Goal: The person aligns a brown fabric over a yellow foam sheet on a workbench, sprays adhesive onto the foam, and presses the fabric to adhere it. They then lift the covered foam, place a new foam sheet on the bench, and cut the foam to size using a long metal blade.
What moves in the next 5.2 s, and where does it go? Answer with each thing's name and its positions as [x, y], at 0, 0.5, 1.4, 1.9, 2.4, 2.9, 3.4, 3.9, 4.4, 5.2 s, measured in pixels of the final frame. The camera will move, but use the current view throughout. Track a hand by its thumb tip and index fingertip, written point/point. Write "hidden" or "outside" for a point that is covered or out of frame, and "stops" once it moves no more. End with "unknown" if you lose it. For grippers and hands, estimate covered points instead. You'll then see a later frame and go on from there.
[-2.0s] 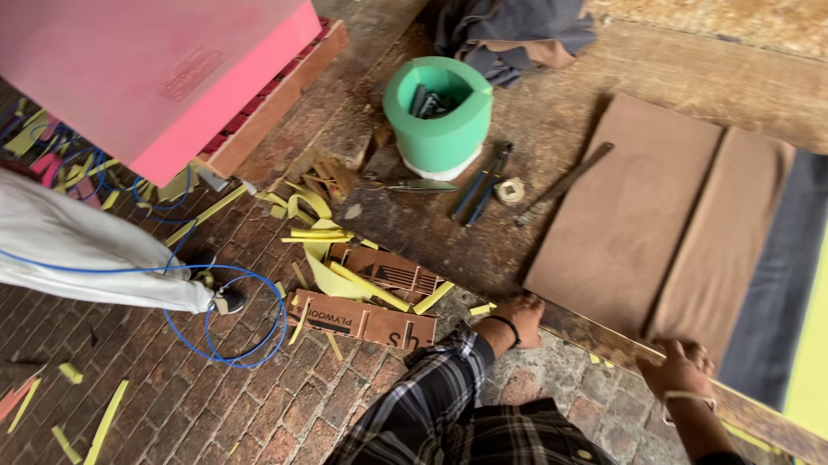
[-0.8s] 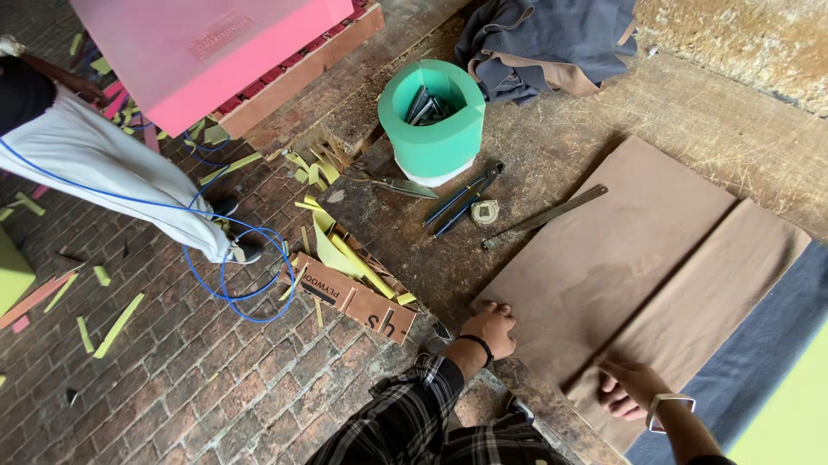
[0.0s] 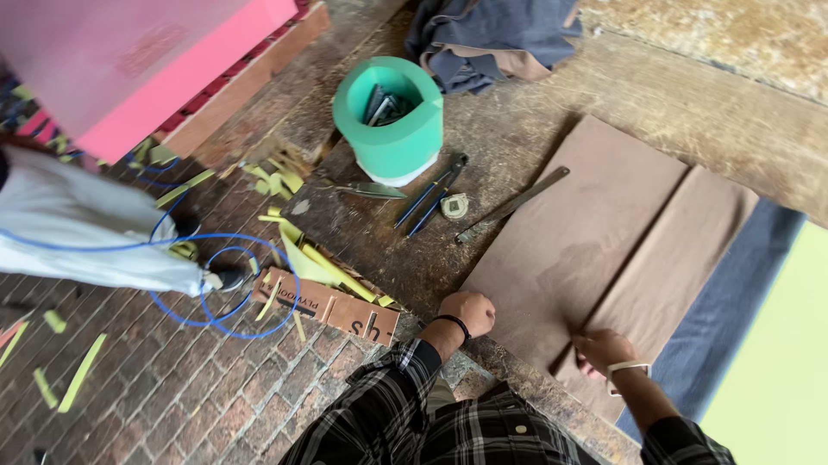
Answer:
brown fabric with grey backing: [627, 265] [603, 292] stops
metal spray gun with blue hose: outside outside outside [200, 163] [295, 177] [756, 431] outside outside outside outside
left hand: [484, 320]/[487, 319] [477, 347]/[489, 298] [379, 249]/[379, 236] [243, 182]/[182, 148] [382, 222]/[375, 191] [661, 443]/[649, 344] [647, 457]/[678, 374] [652, 462]/[677, 372] [650, 464]/[672, 374] outside/[668, 380]
right hand: [572, 338]/[576, 349] [508, 303]/[532, 276] [458, 297]/[476, 270] [456, 299]/[474, 270] [388, 292]/[414, 262] [607, 384]/[650, 392] outside outside outside outside

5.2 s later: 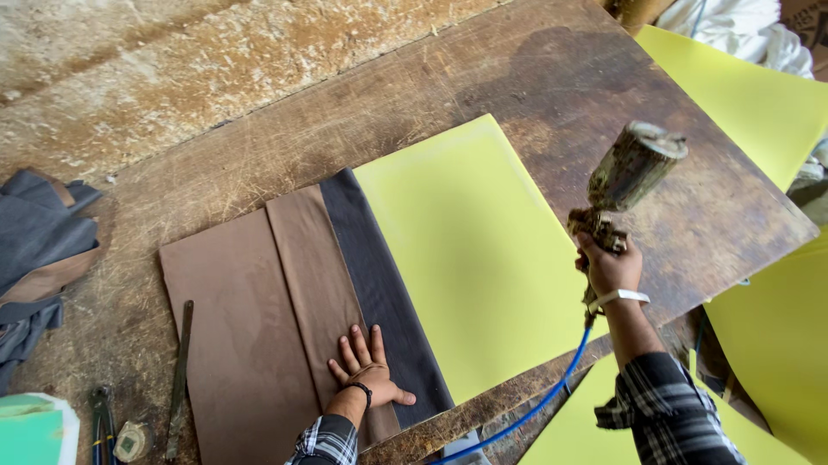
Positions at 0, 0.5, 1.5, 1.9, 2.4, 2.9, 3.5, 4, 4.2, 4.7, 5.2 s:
metal spray gun with blue hose: [621, 194] [682, 350] [556, 226] [541, 292] [594, 195] [617, 267] [657, 308] [606, 283] [523, 279] [77, 446] outside
left hand: [413, 400]/[371, 325] [415, 407]/[374, 330] [411, 396]/[373, 321] [411, 398]/[372, 322] [411, 399]/[371, 323] [411, 400]/[372, 325] [412, 402]/[373, 325] [401, 408]/[375, 344] [379, 418]/[367, 382] outside outside
right hand: [584, 234]/[589, 235] [629, 384]/[636, 376] [521, 285]/[536, 260] [534, 349]/[545, 326] [558, 259]/[582, 232] [586, 323]/[598, 305] [621, 355]/[637, 334] [568, 334]/[588, 305] [500, 329]/[517, 295] outside/[141, 461] outside

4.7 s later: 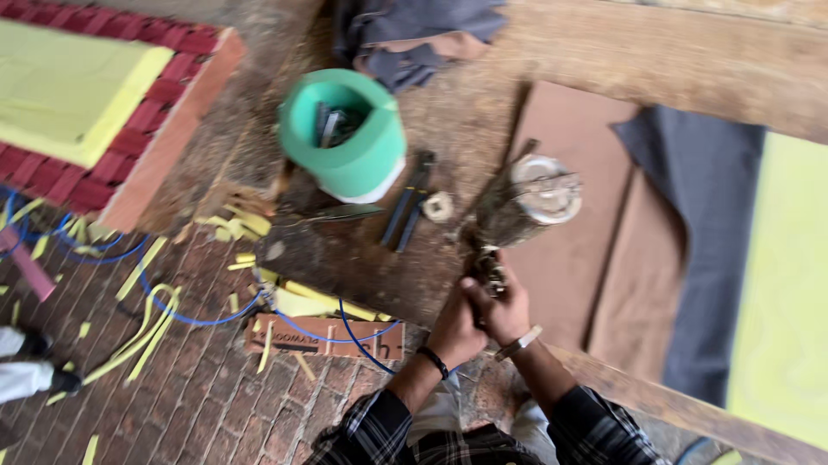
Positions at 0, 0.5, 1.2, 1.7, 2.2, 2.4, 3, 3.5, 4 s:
brown fabric with grey backing: [627, 239] [627, 239] [627, 239] [612, 247] [691, 273] [783, 316] [702, 310] [690, 295] [682, 309]
metal spray gun with blue hose: [517, 217] [301, 201] [296, 223] [296, 223] [296, 223] [296, 223] hidden hidden hidden
left hand: [492, 316]/[481, 279] [317, 265]/[316, 255] [358, 268]/[342, 250] [517, 341]/[534, 314] [560, 346]/[562, 304] [601, 356]/[600, 309] [745, 380]/[725, 350] outside [811, 416]/[813, 375]
right hand: [465, 282]/[482, 254] [380, 318]/[378, 305] [496, 308]/[540, 278] [625, 361]/[665, 362] [757, 394]/[765, 387] outside outside outside outside

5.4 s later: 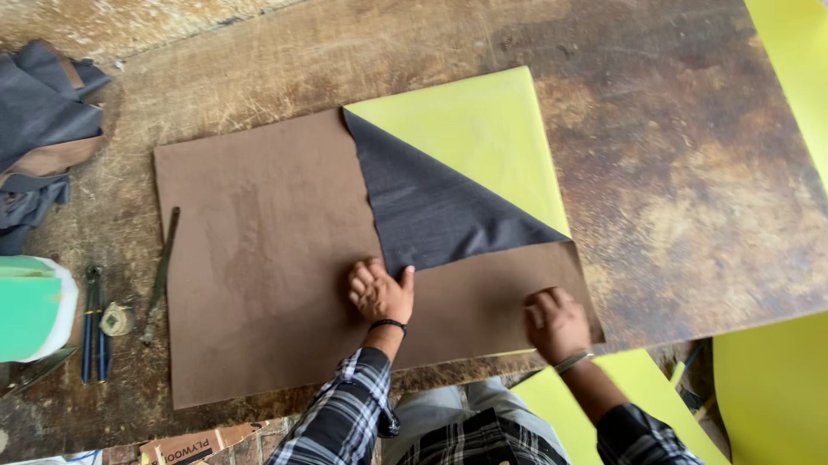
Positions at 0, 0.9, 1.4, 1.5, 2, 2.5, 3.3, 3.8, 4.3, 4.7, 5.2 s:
brown fabric with grey backing: [362, 258] [344, 214] [364, 209] [360, 208] [365, 206] [374, 229] stops
left hand: [410, 268]/[374, 258] [495, 116]/[504, 106] [515, 120]/[513, 108] [517, 114]/[513, 102] [515, 115]/[508, 97] [425, 135]/[410, 102] [436, 179]/[414, 141] [436, 182]/[415, 141] [487, 328]/[476, 278] [446, 350]/[438, 312] [332, 322]/[309, 291]
right hand: [531, 310]/[530, 304] [371, 209]/[373, 173] [387, 149]/[390, 117] [392, 151]/[393, 118] [497, 123]/[500, 82] [439, 133]/[462, 95] [481, 164]/[523, 130] [521, 270]/[571, 244] [533, 314]/[583, 285] [535, 297]/[580, 268] [383, 314]/[397, 269]

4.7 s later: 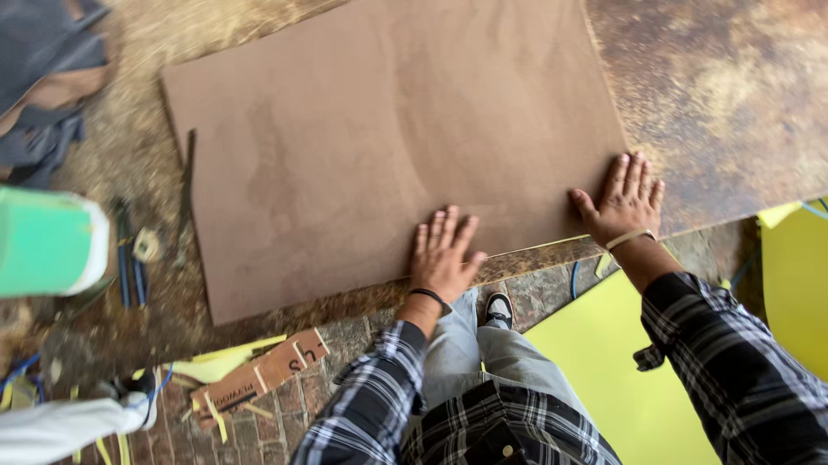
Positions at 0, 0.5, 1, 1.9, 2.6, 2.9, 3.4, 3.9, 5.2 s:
long metal blade: [185, 200] [185, 200] [185, 200] [157, 206] [166, 218] stops
left hand: [482, 254]/[471, 215] [360, 235]/[333, 204] [299, 119]/[277, 86] [205, 143]/[176, 122] [349, 73]/[327, 40] [345, 75]/[321, 45] [463, 124]/[435, 87] [511, 194]/[487, 151] [297, 274]/[278, 242]
right hand: [578, 188]/[628, 153] [413, 220]/[424, 173] [346, 79]/[361, 35] [339, 38]/outside [383, 39]/outside outside [511, 23]/outside [578, 208]/[623, 171] [452, 242]/[492, 252]

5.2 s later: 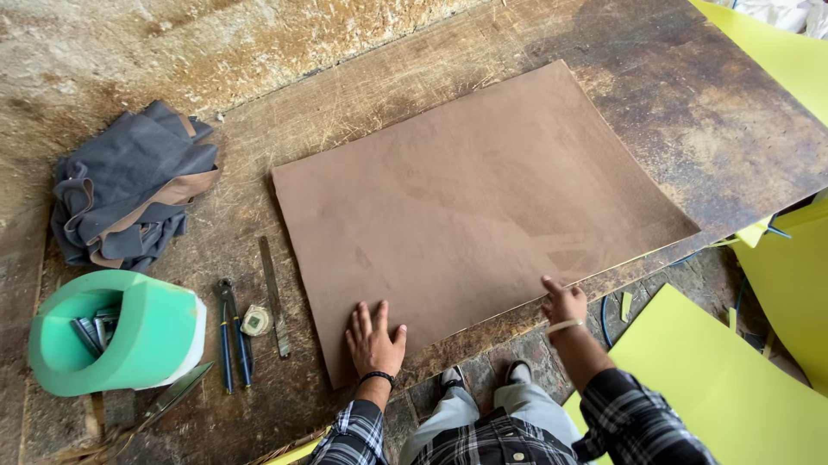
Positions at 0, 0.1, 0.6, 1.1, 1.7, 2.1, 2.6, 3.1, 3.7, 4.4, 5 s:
brown fabric with grey backing: [466, 220] [469, 215] [489, 232] outside outside outside outside hidden outside outside outside
yellow foam sheet: hidden [591, 273] [674, 284] outside outside outside hidden hidden outside hidden outside
left hand: [400, 329]/[379, 302] [389, 328]/[358, 307] [376, 325]/[337, 313] [485, 342]/[484, 329] outside outside outside unknown
right hand: [543, 274]/[568, 283] [546, 266]/[555, 280] [571, 276]/[560, 273] outside outside outside unknown

